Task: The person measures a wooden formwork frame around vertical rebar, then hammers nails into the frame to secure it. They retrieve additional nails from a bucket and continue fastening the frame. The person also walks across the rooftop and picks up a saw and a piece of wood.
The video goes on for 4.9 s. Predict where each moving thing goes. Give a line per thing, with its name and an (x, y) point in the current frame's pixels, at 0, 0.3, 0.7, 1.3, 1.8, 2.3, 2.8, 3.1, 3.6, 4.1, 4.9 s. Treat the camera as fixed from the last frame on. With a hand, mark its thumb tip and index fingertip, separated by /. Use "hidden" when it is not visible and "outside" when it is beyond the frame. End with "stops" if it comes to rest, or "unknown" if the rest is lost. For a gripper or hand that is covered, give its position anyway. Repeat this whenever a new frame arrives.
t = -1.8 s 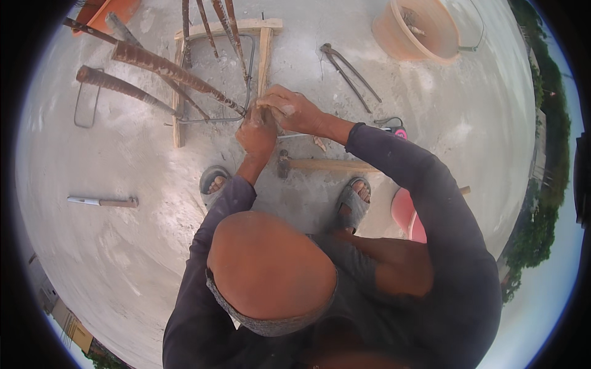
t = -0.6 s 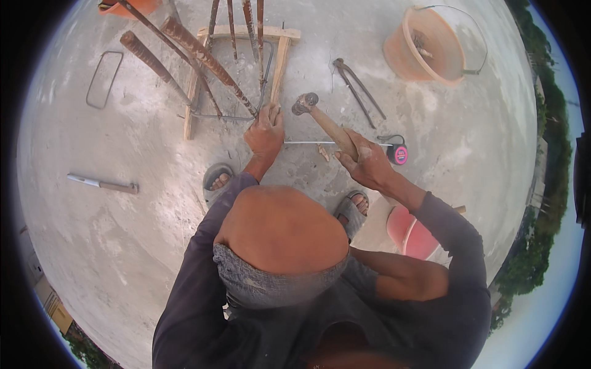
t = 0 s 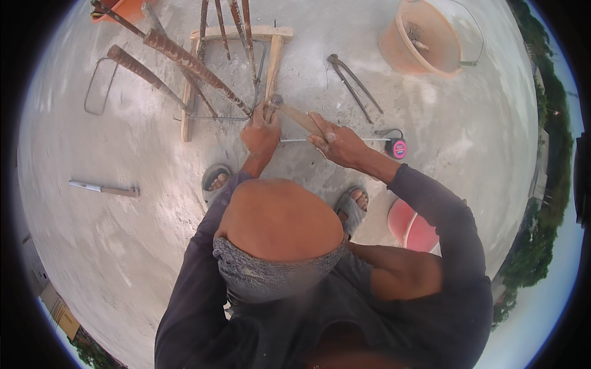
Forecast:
wooden-handled ball-peen hammer: (305, 120) (321, 106) (317, 107) (306, 116) (311, 119) (349, 124) (349, 159) (343, 178) stops
pink and black tape measure: (396, 148) (396, 148) (396, 148) (396, 148) (396, 148) (396, 148) (396, 148) (396, 148) (393, 150) (404, 169) (323, 135)
left hand: (274, 114)/(264, 103) (275, 113)/(264, 103) (274, 114)/(264, 103) (273, 113)/(264, 102) (274, 113)/(264, 100) (269, 140)/(259, 130) (249, 152)/(244, 145) (230, 159)/(228, 156) (212, 158)/(214, 153) (233, 163)/(230, 156) (220, 163)/(220, 159)
right hand: (310, 139)/(314, 104) (315, 135)/(319, 104) (313, 137)/(317, 105) (307, 142)/(311, 111) (316, 138)/(319, 109) (351, 143)/(356, 117) (346, 177)/(345, 151) (357, 180)/(354, 160) (394, 163)/(391, 136) (404, 178)/(399, 156) (329, 151)/(326, 134)

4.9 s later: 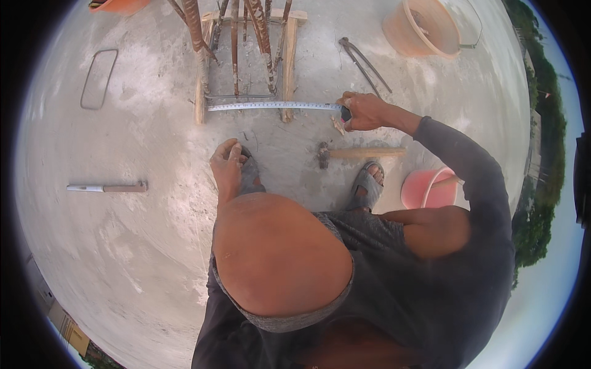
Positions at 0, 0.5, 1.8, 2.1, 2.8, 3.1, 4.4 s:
pink and black tape measure: (344, 112) (343, 112) (395, 148) (395, 141) (456, 152) (451, 201) hidden
left hand: (239, 145)/(237, 142) (238, 145)/(236, 142) (268, 155)/(265, 151) (263, 155)/(264, 152) (258, 156)/(259, 151) (258, 159)/(260, 153) (496, 175)/(487, 171)
right hand: (349, 127)/(343, 112) (347, 127)/(342, 112) (392, 138)/(377, 133) (385, 129)/(376, 123) (448, 158)/(434, 132) (448, 202)/(452, 185) (552, 220)/(546, 214)

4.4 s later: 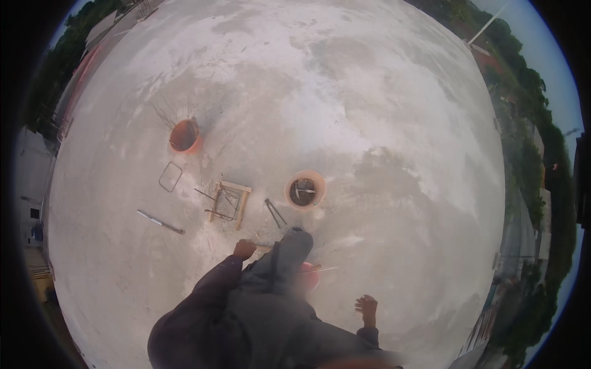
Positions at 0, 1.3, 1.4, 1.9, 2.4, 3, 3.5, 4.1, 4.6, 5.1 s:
left hand: (254, 251)/(253, 250) (372, 81)/(369, 86) (370, 68)/(368, 73) (331, 32)/(332, 34) (359, 16)/(359, 17) (354, 1)/(354, 1) outside outside outside outside
right hand: (362, 297)/(363, 294) (442, 122)/(443, 124) (433, 93)/(434, 94) (400, 71)/(401, 74) (399, 37)/(400, 38) (392, 12)/(392, 13) (391, 8)/(391, 9) outside outside outside

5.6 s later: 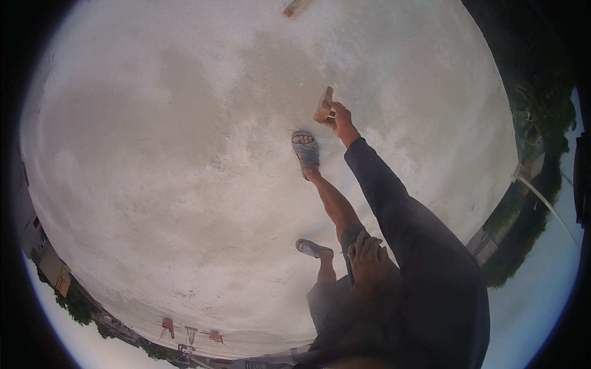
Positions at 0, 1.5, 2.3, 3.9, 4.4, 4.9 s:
short wooden plank: (324, 106) (320, 337) (273, 348) hidden (253, 362) (230, 363)
left hand: (382, 249)/(379, 242) (317, 338)/(319, 335) (272, 349)/(273, 346) (266, 358)/(267, 356) (253, 363)/(254, 361) (231, 364)/(231, 362)
right hand: (326, 104)/(328, 101) (235, 354)/(233, 351) (231, 342)/(230, 341) (243, 358)/(243, 356) (232, 353)/(232, 352) (221, 357)/(221, 356)

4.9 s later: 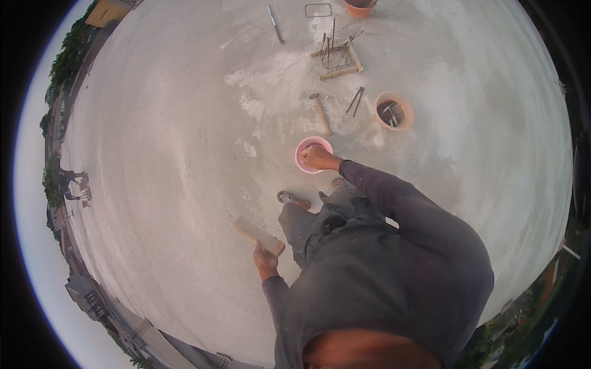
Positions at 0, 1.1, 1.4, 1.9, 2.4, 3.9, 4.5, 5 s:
short wooden plank: (260, 236) (303, 69) (312, 65) stops
left hand: (257, 240)/(264, 235) (306, 79)/(306, 81) (316, 73)/(315, 72) (318, 71)/(316, 73) (317, 71)/(316, 72) (315, 69)/(310, 68) (326, 80)/(325, 77) (325, 80)/(324, 77)
right hand: (309, 161)/(309, 160) (312, 106)/(315, 107) (319, 104)/(324, 103) (315, 94)/(320, 92) (319, 88)/(326, 86) (323, 92)/(329, 91) (319, 118)/(325, 113) (316, 118)/(322, 112)

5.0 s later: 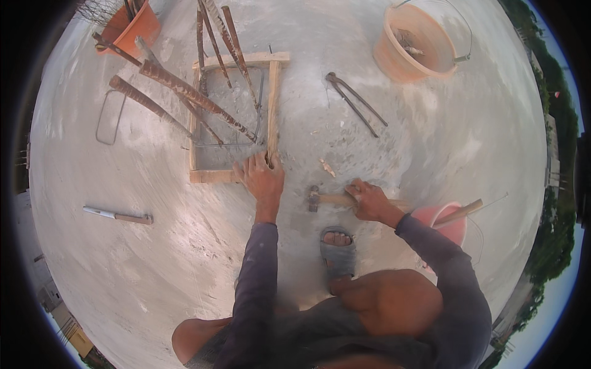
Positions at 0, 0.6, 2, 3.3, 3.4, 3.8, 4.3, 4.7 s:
wooden-handled ball-peen hammer: (349, 200) (381, 147) (313, 55) (350, 161) (342, 172) (322, 189) (321, 193) (335, 198)
left hand: (274, 156)/(266, 154) (279, 59)/(260, 46) (276, 62)/(265, 50) (235, 187)/(220, 190) (232, 178)/(216, 183) (235, 174)/(214, 178) (235, 173)/(222, 172) (228, 177)/(211, 183)
right hand: (358, 208)/(349, 190) (375, 168)/(376, 154) (308, 66)/(304, 42) (339, 165)/(344, 156) (332, 177)/(336, 168) (316, 197)/(319, 185) (315, 202)/(320, 182) (355, 145)/(366, 128)

